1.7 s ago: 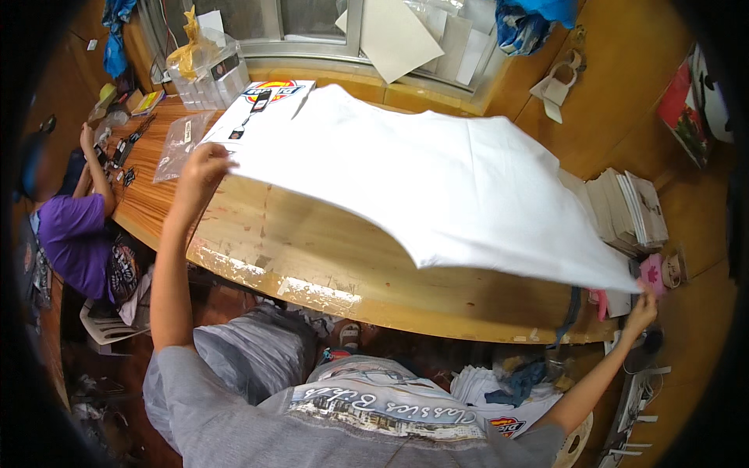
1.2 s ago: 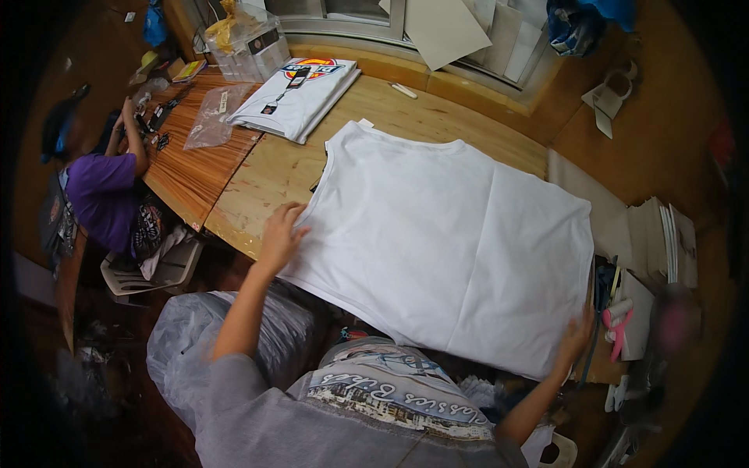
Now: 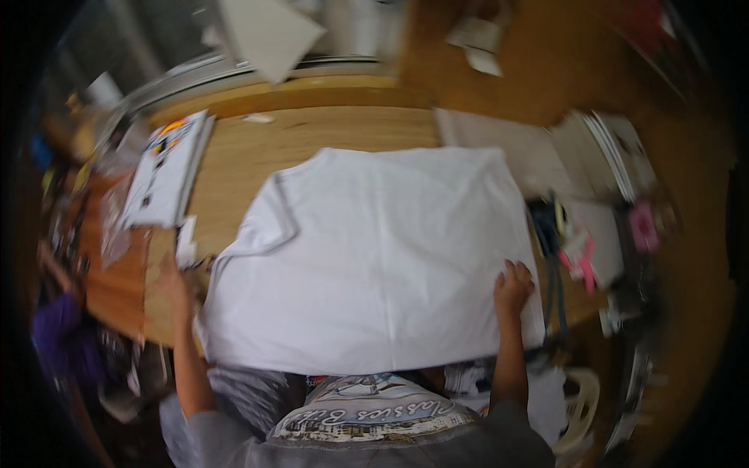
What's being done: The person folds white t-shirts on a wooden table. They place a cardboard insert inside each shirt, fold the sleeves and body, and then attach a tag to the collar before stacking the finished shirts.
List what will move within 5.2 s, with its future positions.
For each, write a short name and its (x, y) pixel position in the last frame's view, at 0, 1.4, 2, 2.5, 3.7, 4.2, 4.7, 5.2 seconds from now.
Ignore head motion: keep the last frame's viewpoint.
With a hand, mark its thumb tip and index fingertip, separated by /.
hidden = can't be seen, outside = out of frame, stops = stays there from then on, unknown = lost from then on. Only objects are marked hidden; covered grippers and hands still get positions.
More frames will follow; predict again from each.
white sleeveless shirt with logo and tags: (380, 263) (306, 252) (312, 263) (312, 264) (312, 268) (307, 266) (307, 268) (315, 264)
small white thread snips: (259, 118) (283, 115) (225, 193) (227, 203) (229, 205) (230, 207) (246, 172) (282, 131)
left hand: (182, 268)/(174, 249) (229, 213)/(222, 193) (222, 216)/(217, 210) (210, 210)/(212, 212) (210, 209)/(214, 204) (202, 194)/(204, 194) (178, 214)/(178, 214) (217, 343)/(204, 325)
right hand: (501, 275)/(509, 261) (286, 125)/(289, 119) (225, 200)/(232, 200) (229, 211)/(235, 202) (229, 211)/(237, 206) (227, 212)/(235, 206) (240, 179)/(250, 173) (302, 183)/(294, 160)

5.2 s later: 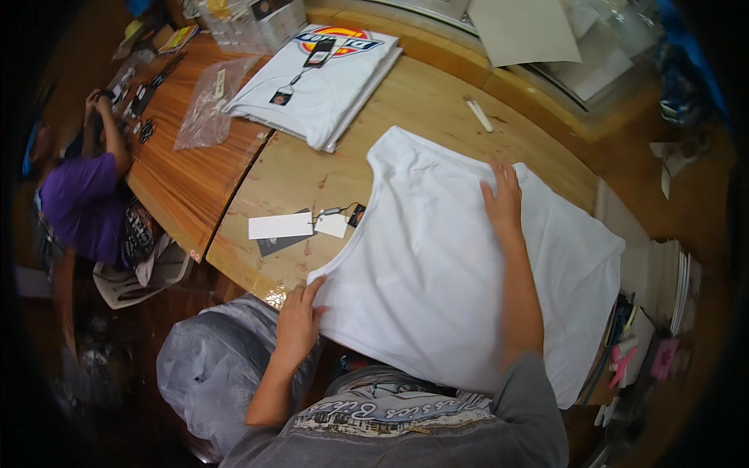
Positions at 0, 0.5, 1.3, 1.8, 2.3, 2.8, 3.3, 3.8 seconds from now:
white sleeveless shirt with logo and tags: (462, 269) (474, 274) (477, 276) (472, 268) (468, 276) (463, 266) (477, 274) (475, 267)
left hand: (312, 306)/(305, 281) (387, 142)/(397, 128) (405, 133)/(400, 125) (497, 182)/(496, 169) (471, 186)/(477, 179) (392, 137)/(387, 122) (380, 171)/(382, 146) (357, 212)/(349, 187)
right hand: (488, 183)/(494, 157) (577, 332)/(591, 328) (617, 271)/(616, 272) (617, 243)/(616, 247) (620, 245)/(619, 246) (619, 244)/(621, 244) (626, 273)/(633, 262) (593, 316)/(597, 317)

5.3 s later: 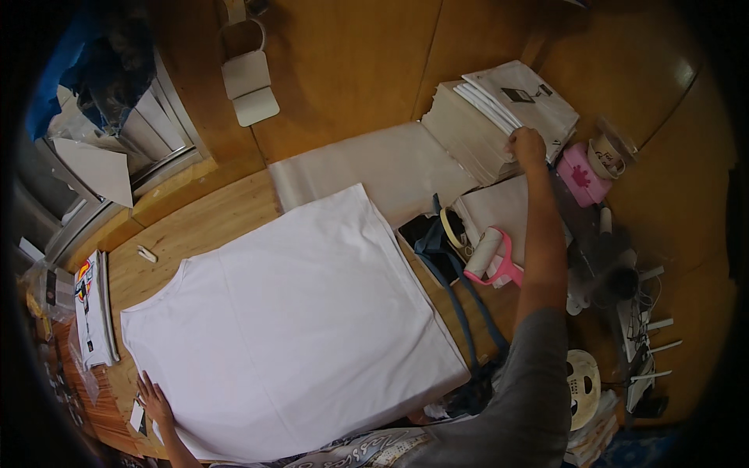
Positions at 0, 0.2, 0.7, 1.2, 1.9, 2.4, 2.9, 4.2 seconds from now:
brown cardboard insert sheet: hidden hidden hidden (466, 116) (467, 70) (234, 230) (200, 374) (198, 371)
left hand: (154, 384)/(143, 373) (155, 384)/(143, 372) (156, 385)/(145, 374) (159, 381)/(149, 369) (229, 415)/(223, 403) (199, 411)/(166, 380) (183, 419)/(166, 419) (214, 401)/(193, 388)
right hand: (509, 147)/(513, 143) (514, 147)/(519, 141) (516, 133)/(515, 133) (525, 87)/(525, 86) (529, 74)/(516, 66) (453, 324)/(465, 261) (206, 299)/(199, 290) (207, 302)/(200, 295)

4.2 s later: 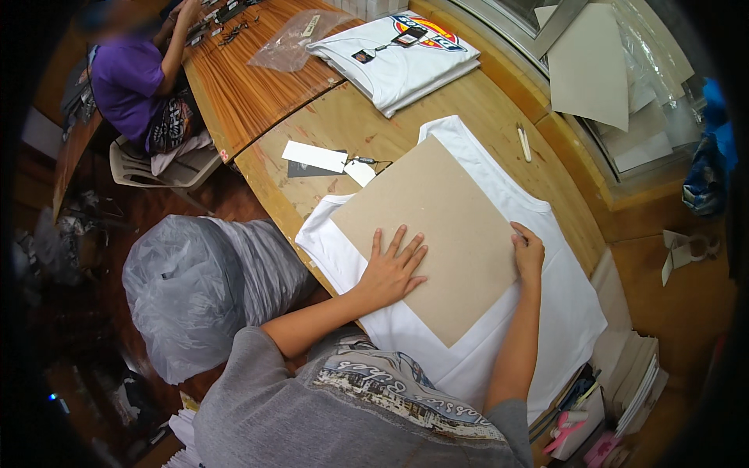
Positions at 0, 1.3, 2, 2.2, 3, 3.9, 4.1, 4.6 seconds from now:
white sleeveless shirt with logo and tags: (456, 275) (460, 297) (468, 300) (465, 304) (464, 307) (479, 325) (480, 331) (475, 325)
brown cardboard insert sheet: (427, 234) (441, 257) stops
left hand: (423, 279)/(425, 247) (473, 264)/(494, 255) (458, 262)/(478, 266) (451, 267)/(477, 267) (475, 268)/(483, 269) (431, 297)/(454, 288) (357, 324)/(383, 337) (388, 327)/(406, 324)
right hand: (515, 237)/(515, 224) (495, 285)/(491, 281) (579, 301)/(581, 285) (593, 330)/(599, 325) (547, 335)/(558, 331) (557, 386)/(565, 382) (488, 447)/(492, 447) (504, 453)/(511, 453)

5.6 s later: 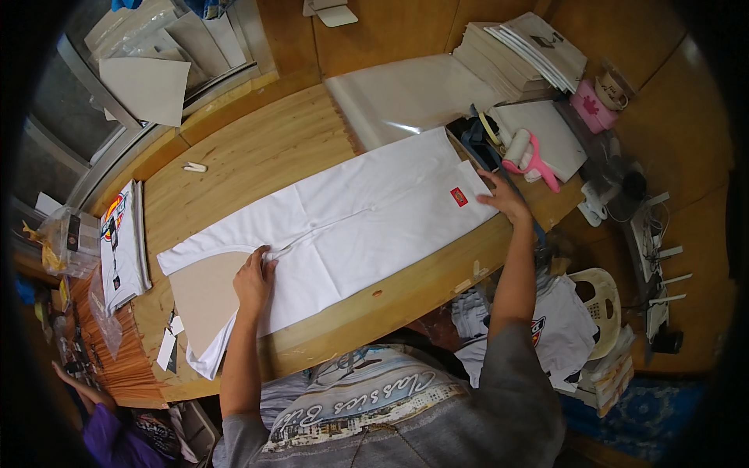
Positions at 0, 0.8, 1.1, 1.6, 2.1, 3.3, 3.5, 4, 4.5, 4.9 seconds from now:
white sleeveless shirt with logo and tags: (334, 234) (332, 231) (331, 232) (330, 230) (337, 238) (316, 246) (304, 244) (299, 249) (320, 240) (324, 239)
left hand: (275, 262)/(264, 248) (271, 259)/(266, 254) (269, 258)/(263, 254) (270, 260)/(263, 253) (260, 270)/(255, 261) (270, 251)/(268, 249) (260, 313)/(252, 286) (195, 345)/(191, 346) (225, 329)/(205, 313) (387, 246)/(373, 217)
right hand: (479, 200)/(481, 172) (476, 165)/(479, 160) (396, 216)/(400, 191) (469, 172)/(461, 161) (481, 213)/(480, 208) (294, 291)/(278, 260) (292, 286)/(278, 255) (296, 284)/(279, 255) (374, 220)/(381, 187) (477, 198)/(491, 194)

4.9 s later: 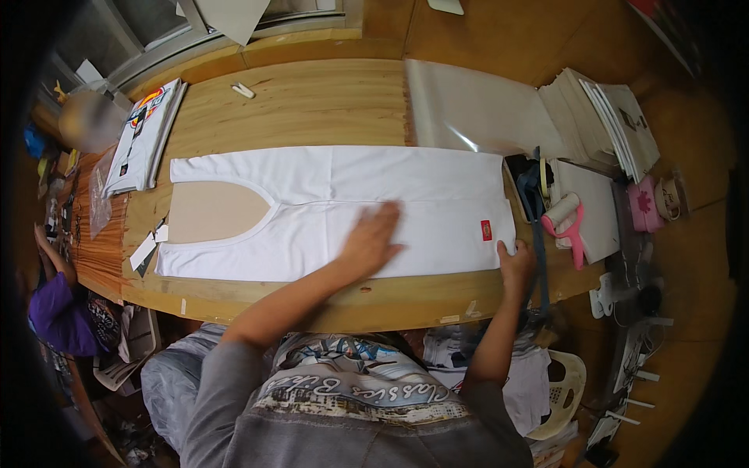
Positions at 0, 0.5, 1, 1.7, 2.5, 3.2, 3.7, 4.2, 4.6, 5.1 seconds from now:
white sleeveless shirt with logo and tags: (339, 211) (330, 211) (328, 213) (316, 206) (317, 216) (303, 230) (299, 226) (206, 112) (277, 230) (288, 228)
brown cardboard insert sheet: (218, 212) (218, 212) (218, 212) (218, 212) (227, 217) (272, 190) (275, 135) (289, 51) hidden hidden
left hand: (397, 246)/(396, 212) (449, 200)/(435, 182) (461, 222)/(462, 186) (477, 269)/(479, 246) (505, 256)/(505, 238) (234, 264)/(234, 265) (231, 265)/(214, 269) (129, 170)/(106, 157) (233, 322)/(242, 312) (235, 255)/(225, 243)
right hand: (502, 240)/(517, 241) (458, 263)/(455, 244) (479, 241)/(469, 231) (465, 155)/(464, 148) (503, 178)/(492, 166) (260, 156)/(262, 148) (270, 153)/(273, 136) (332, 34)/(332, 9) (381, 283)/(366, 282) (363, 232)/(371, 207)

